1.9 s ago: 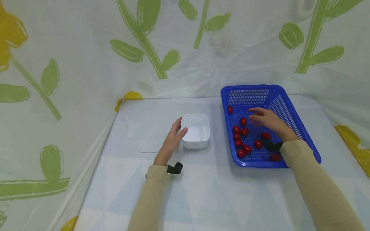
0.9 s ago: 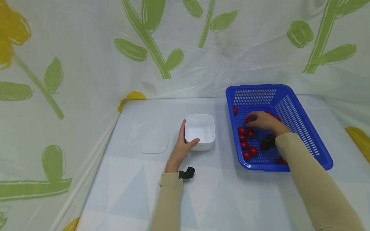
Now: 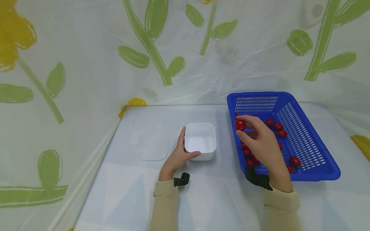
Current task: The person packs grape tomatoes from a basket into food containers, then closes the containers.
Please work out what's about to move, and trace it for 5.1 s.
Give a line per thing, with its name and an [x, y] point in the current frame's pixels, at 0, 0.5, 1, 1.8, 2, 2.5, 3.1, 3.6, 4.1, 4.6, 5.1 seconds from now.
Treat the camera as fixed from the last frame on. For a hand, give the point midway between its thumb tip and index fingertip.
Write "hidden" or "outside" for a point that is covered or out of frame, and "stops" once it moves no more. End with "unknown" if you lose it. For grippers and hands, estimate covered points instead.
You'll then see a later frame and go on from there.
red grape tomato: [241, 125] [214, 127] [199, 135] [192, 144] [191, 148] stops
right hand: [237, 124] [214, 125] [195, 136] [189, 144] [191, 148] [191, 141] [190, 140] [204, 137] [218, 133] [235, 121] [239, 119]

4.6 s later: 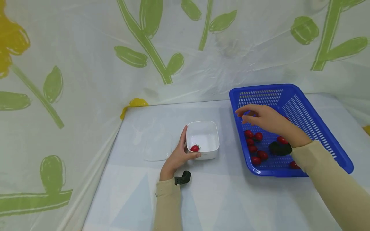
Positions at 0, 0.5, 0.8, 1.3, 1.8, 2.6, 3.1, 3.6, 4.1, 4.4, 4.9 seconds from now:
red grape tomato: [241, 115] [241, 115] [241, 115] [241, 115] [241, 115] [247, 106] [241, 110] [230, 120] [215, 128] [208, 129] [200, 134]
right hand: [238, 117] [242, 115] [244, 113] [242, 112] [239, 118] [245, 106] [238, 110] [228, 119] [212, 128] [205, 130] [198, 134]

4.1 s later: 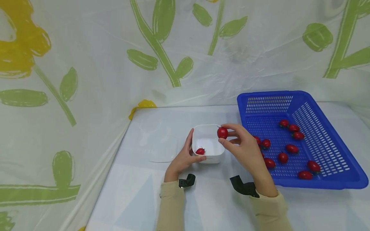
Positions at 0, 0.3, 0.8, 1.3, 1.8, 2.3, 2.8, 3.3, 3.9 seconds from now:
red grape tomato: [223, 133] [215, 134] [207, 138] [205, 141] [203, 144] [203, 148] stops
right hand: [220, 133] [212, 134] [205, 138] [202, 142] [202, 143] [201, 140] [198, 149] [210, 146] [239, 122]

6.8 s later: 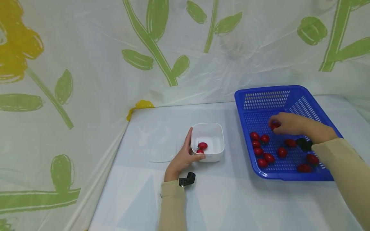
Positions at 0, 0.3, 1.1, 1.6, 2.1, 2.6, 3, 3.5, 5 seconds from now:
red grape tomato: [275, 124] [272, 125] [245, 129] [228, 131] [221, 131] [211, 138] [209, 140] [207, 143] hidden
right hand: [271, 130] [268, 129] [239, 132] [224, 130] [218, 130] [208, 137] [206, 141] [204, 145] [205, 139]

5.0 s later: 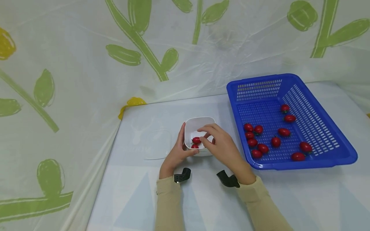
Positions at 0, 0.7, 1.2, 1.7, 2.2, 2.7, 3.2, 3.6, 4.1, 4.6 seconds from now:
red grape tomato: [258, 130] [258, 130] [258, 130] [258, 130] [258, 130] [258, 130] [258, 130] [257, 130] [260, 129] [262, 122]
right hand: [198, 135] [206, 132] [227, 122] [247, 121] [253, 126] [259, 126] [258, 130] [256, 132] [257, 133] [260, 125]

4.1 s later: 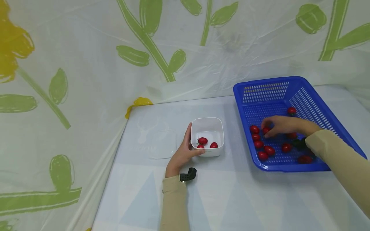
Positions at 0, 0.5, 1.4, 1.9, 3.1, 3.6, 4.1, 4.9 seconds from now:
red grape tomato: [267, 130] [269, 123] [263, 117] [252, 120] [225, 122] [211, 128] [208, 132] [207, 135]
right hand: [263, 134] [266, 127] [262, 116] [253, 119] [226, 122] [212, 127] [206, 132] [205, 135]

